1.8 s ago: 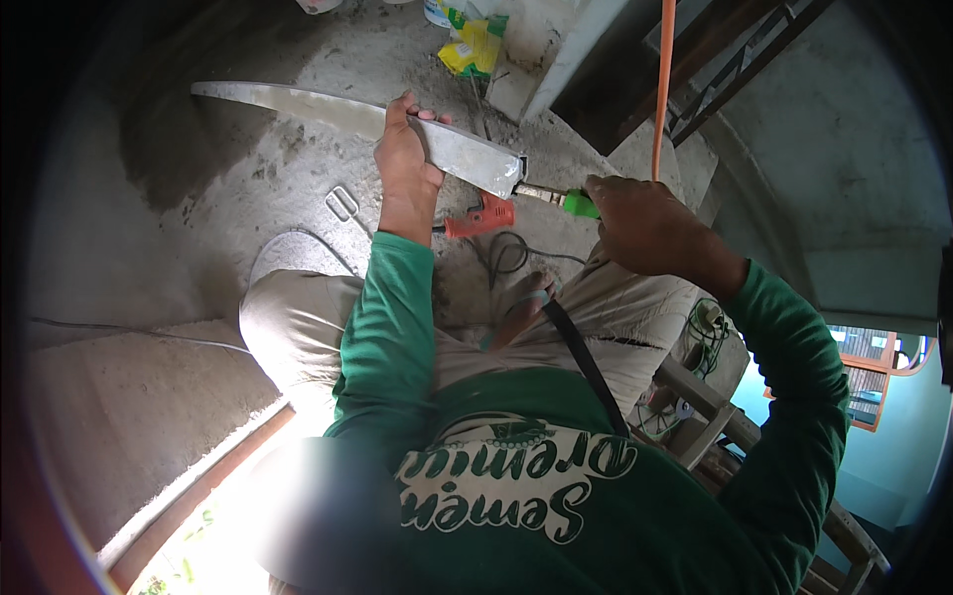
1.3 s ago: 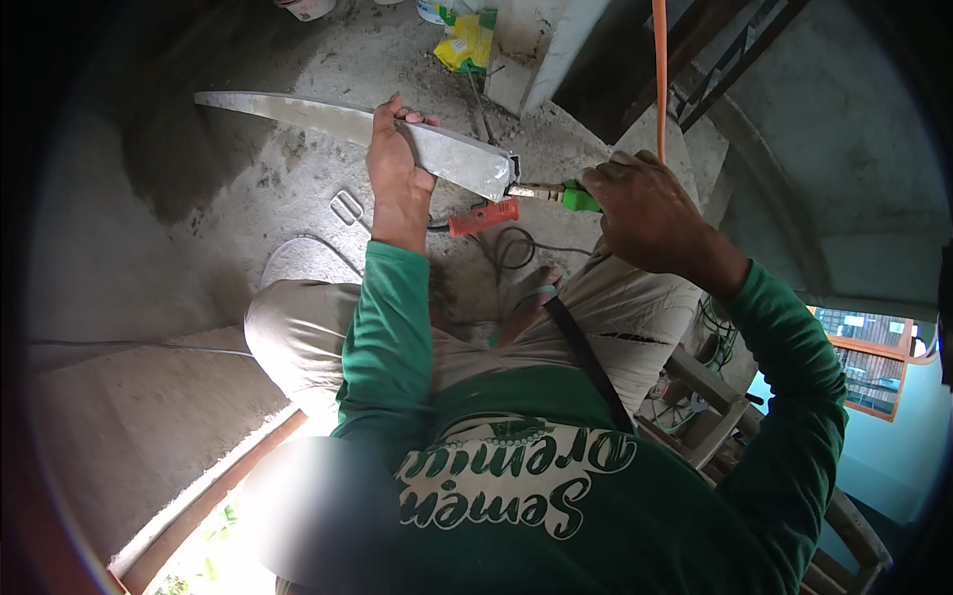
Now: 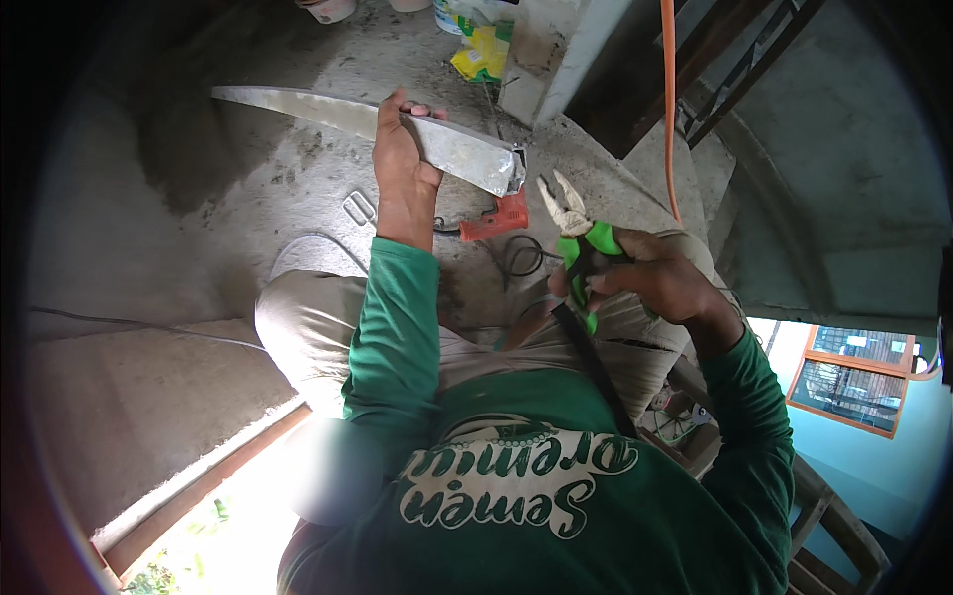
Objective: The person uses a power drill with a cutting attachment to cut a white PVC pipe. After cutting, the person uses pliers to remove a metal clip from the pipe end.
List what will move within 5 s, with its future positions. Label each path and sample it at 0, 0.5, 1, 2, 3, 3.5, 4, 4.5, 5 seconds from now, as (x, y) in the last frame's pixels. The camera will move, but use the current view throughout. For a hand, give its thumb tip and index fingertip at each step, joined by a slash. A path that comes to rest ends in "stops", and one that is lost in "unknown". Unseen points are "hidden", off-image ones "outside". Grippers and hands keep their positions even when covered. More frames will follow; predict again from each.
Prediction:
long grey-white rectangular pipe: (375, 120) (345, 139) (334, 142) (333, 153) (341, 151) (349, 142) stops
green-handled pliers: (582, 242) (524, 258) (502, 255) (519, 249) (517, 264) (499, 275) (490, 277) (520, 274) (535, 261)
small grey metal clip: hidden (455, 188) (444, 193) (452, 220) (465, 206) (471, 196) (474, 188) (466, 197) (471, 195)
left hand: (396, 89)/(401, 104) (320, 118)/(334, 134) (309, 130)/(322, 132) (321, 157)/(331, 130) (333, 149)/(349, 126) (342, 134)/(349, 148) stops
right hand: (601, 278)/(564, 248) (577, 295)/(503, 278) (561, 291)/(491, 279) (534, 273)/(515, 286) (519, 278)/(502, 289) (484, 291)/(479, 299) (481, 290)/(461, 286) (526, 301)/(495, 295) (542, 284)/(522, 276)

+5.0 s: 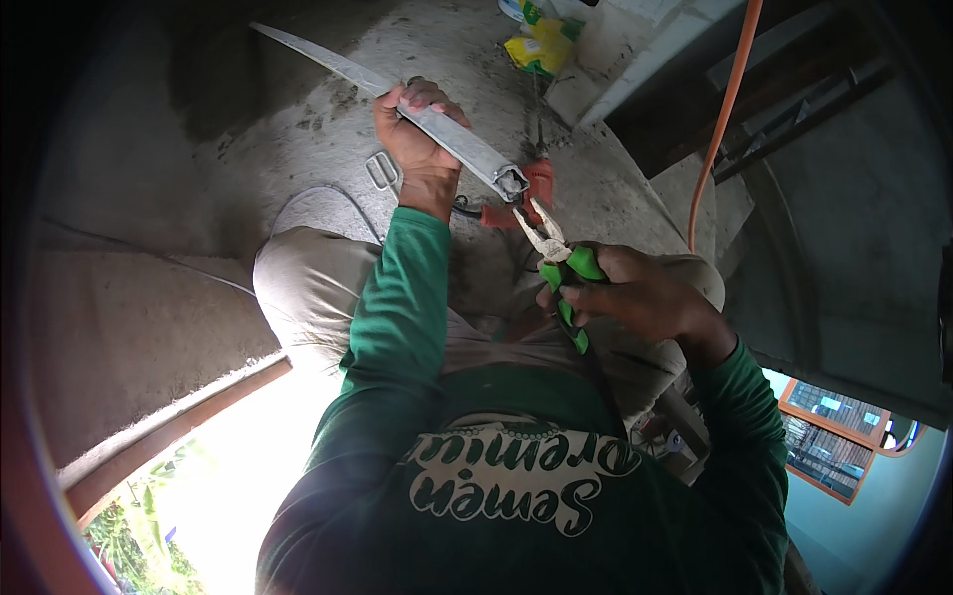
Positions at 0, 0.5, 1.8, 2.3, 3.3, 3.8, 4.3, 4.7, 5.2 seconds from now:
long grey-white rectangular pipe: (399, 98) (397, 102) (404, 102) (401, 97) (387, 94) (382, 94) (374, 106) (370, 126) (381, 127)
green-handled pliers: (567, 265) (568, 249) (577, 197) (609, 216) (564, 258) (540, 235) (529, 250) (528, 260) (545, 266)
small grey metal clip: (511, 183) (516, 188) (526, 189) (553, 205) (572, 223) stops
left hand: (393, 87)/(399, 101) (393, 93)/(398, 105) (416, 88)/(418, 102) (411, 82)/(411, 95) (393, 80)/(392, 93) (379, 82)/(382, 96) (365, 93)/(369, 111) (363, 114)/(379, 108) (374, 111)/(378, 126)
right hand: (571, 290)/(550, 277) (572, 277)/(553, 267) (525, 216)/(550, 187) (570, 219)/(589, 192) (599, 332)/(539, 272) (588, 309)/(514, 266) (580, 317)/(516, 295) (591, 312)/(536, 312) (594, 319)/(525, 283)

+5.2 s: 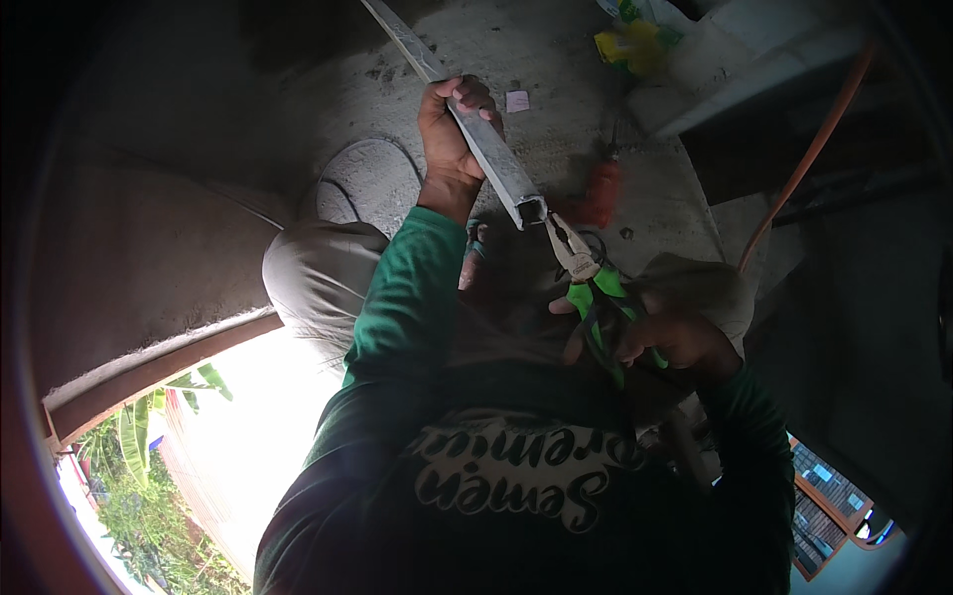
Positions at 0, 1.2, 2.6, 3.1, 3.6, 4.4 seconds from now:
long grey-white rectangular pipe: (451, 97) (452, 104) (450, 100) (450, 94) (449, 87) (477, 107)
green-handled pliers: (593, 286) (563, 280) (544, 281) (524, 285) (589, 281) (595, 256)
left hand: (447, 79)/(449, 95) (432, 93)/(465, 73) (427, 82)/(456, 64) (436, 72)/(442, 82) (442, 65)/(442, 84) (468, 81)/(478, 85)
right hand: (627, 354)/(569, 296) (629, 342)/(546, 303) (584, 360)/(521, 299) (534, 365)/(497, 306) (641, 350)/(614, 311) (632, 302)/(641, 288)

